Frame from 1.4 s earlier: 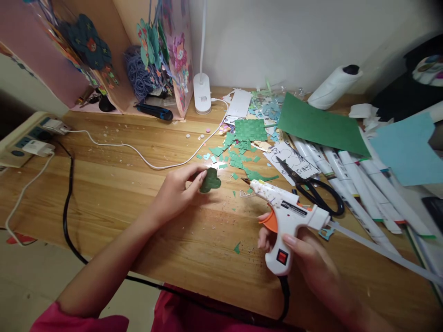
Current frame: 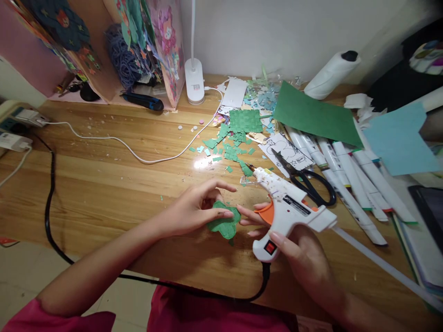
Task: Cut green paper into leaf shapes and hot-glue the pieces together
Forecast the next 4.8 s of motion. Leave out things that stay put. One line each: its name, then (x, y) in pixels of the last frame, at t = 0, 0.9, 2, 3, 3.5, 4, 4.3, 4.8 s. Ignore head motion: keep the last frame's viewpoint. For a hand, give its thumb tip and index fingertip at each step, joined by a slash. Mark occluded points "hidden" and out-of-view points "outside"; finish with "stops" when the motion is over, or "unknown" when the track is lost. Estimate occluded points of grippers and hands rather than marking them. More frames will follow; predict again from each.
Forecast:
white hot glue gun: (287, 207) (294, 205) (275, 222) (127, 180) (77, 166) stops
green four-lobed paper cutout: (225, 220) (223, 214) (209, 210) (209, 210) (167, 188) (179, 177) (235, 172) (242, 198)
left hand: (234, 214)/(236, 193) (230, 199)/(233, 191) (250, 272)/(246, 257) unknown
right hand: (262, 225)/(244, 217) (274, 223)/(255, 216) (247, 261)/(245, 253) (208, 204)/(207, 200) (179, 194)/(179, 194) (188, 196)/(198, 178) (225, 200)/(220, 204) (266, 184)/(255, 182)

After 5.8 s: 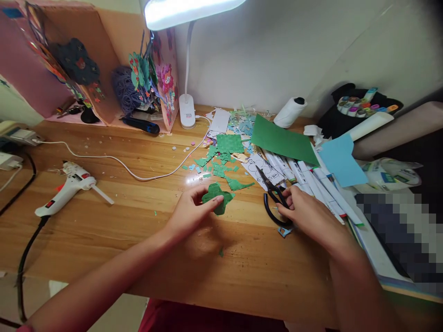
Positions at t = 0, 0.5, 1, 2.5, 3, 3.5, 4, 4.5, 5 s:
black scissors: (276, 195) (271, 205) (241, 237) (242, 242) (242, 243) (242, 242) (249, 233) (247, 237) (264, 198)
left hand: (228, 198)/(225, 198) (228, 202)/(225, 201) (224, 199)/(220, 201) (226, 201)/(222, 202) (226, 199)/(223, 203) (226, 199)/(222, 205) (226, 199)/(225, 200) (220, 191)/(221, 194) (229, 203)/(221, 204)
right hand: (279, 206)/(283, 201) (281, 194)/(254, 212) (252, 234)/(224, 251) (248, 246)/(231, 257) (258, 248)/(227, 257) (251, 247)/(228, 259) (266, 233)/(233, 244) (258, 236)/(238, 254) (253, 199)/(258, 206)

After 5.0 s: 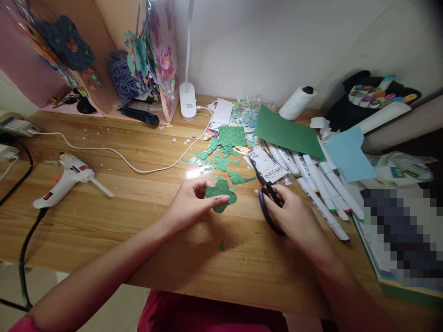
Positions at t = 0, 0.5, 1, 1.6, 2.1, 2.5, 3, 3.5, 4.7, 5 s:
green four-lobed paper cutout: (221, 196) (222, 199) (234, 196) (230, 191) (231, 189) (242, 191) (232, 205) (239, 192) hidden hidden
left hand: (231, 197)/(222, 198) (233, 202)/(227, 204) (235, 204)/(224, 205) (226, 189)/(218, 200) (232, 197)/(219, 207) (224, 187)/(214, 204) (231, 199)/(227, 208) (218, 184)/(218, 201) (205, 175)/(198, 193) (218, 151)/(215, 150)
right hand: (256, 193)/(260, 200) (258, 188)/(259, 184) (245, 193)/(245, 197) (240, 196)/(242, 203) (251, 186)/(244, 191) (251, 188)/(250, 192) (238, 201)/(242, 202) (249, 195)/(253, 200) (337, 185)/(340, 196) (281, 199)/(279, 191)

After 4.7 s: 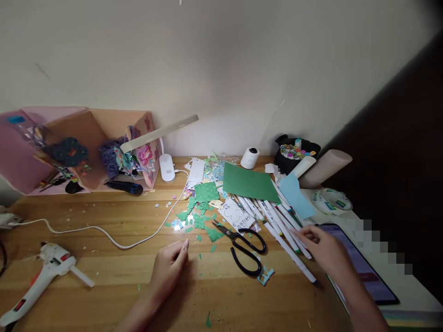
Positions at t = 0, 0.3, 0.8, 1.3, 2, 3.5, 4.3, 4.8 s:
black scissors: (240, 244) (241, 245) (250, 245) (256, 211) (225, 196) (220, 195) stops
woven green paper square: (206, 192) (206, 192) (208, 191) (209, 193) (203, 200) (136, 310) (140, 306) (140, 307)
left hand: (187, 242)/(182, 262) (196, 214)/(195, 212) (208, 195)/(198, 188) (205, 192)/(199, 186) (197, 195)/(192, 202) (138, 290)/(145, 285) (142, 286)/(147, 283) (143, 286)/(148, 283)
right hand: (293, 229)/(299, 238) (255, 251)/(252, 243) (259, 254)/(249, 239) (265, 218)/(262, 208) (229, 200)/(228, 195) (207, 298)/(207, 300) (202, 252)/(200, 256) (206, 214)/(201, 213)

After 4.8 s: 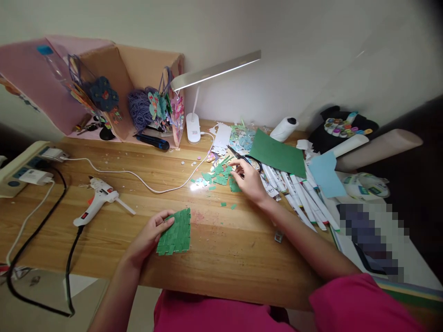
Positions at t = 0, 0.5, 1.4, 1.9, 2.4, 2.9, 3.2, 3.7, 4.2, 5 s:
woven green paper square: (175, 232) (177, 230) (175, 231) (240, 257) (245, 253) (199, 217) (179, 202) (179, 203) (182, 202) (185, 202)
small light blue paper frame: (278, 236) (278, 236) (278, 236) (280, 234) (266, 236) (249, 218) hidden hidden hidden hidden
left hand: (177, 219)/(179, 219) (178, 218)/(179, 217) (181, 218)/(182, 215) (239, 240)/(232, 241) (245, 237)/(237, 238) (196, 207)/(193, 205) (175, 196)/(173, 194) (174, 196)/(174, 193) (176, 195)/(174, 193) (179, 196)/(177, 193)
right hand: (232, 175)/(226, 173) (229, 188)/(226, 189) (245, 186)/(238, 185) (290, 239)/(281, 228) (276, 239)/(270, 235) (253, 217)/(253, 222) (228, 175)/(226, 179) (234, 168)/(233, 171) (243, 170)/(235, 171) (254, 236)/(253, 243)

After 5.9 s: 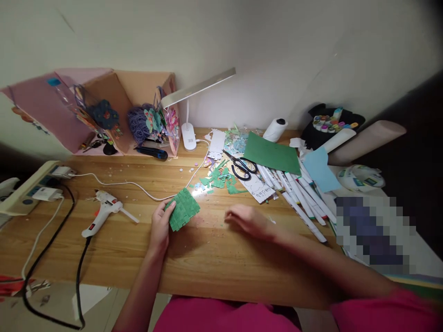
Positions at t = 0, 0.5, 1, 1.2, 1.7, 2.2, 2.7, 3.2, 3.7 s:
woven green paper square: (183, 209) (187, 212) (182, 211) (183, 212) (185, 211) (229, 242) (245, 238) (247, 237) (246, 222)
white marker with green ends: hidden hidden hidden hidden hidden hidden (321, 196) (321, 199) (315, 215)
left hand: (176, 203)/(177, 201) (181, 206)/(180, 204) (177, 204)/(177, 201) (178, 205)/(178, 202) (179, 204)/(178, 202) (225, 230)/(224, 227) (236, 226)/(240, 208) (243, 252)/(257, 232) (240, 236)/(252, 219)
right hand: (229, 218)/(227, 222) (238, 179)/(231, 179) (227, 243)/(209, 225) (223, 241)/(211, 211) (232, 255)/(214, 235) (270, 208)/(264, 196) (321, 212)/(315, 209) (328, 207)/(325, 203) (330, 224)/(333, 219)

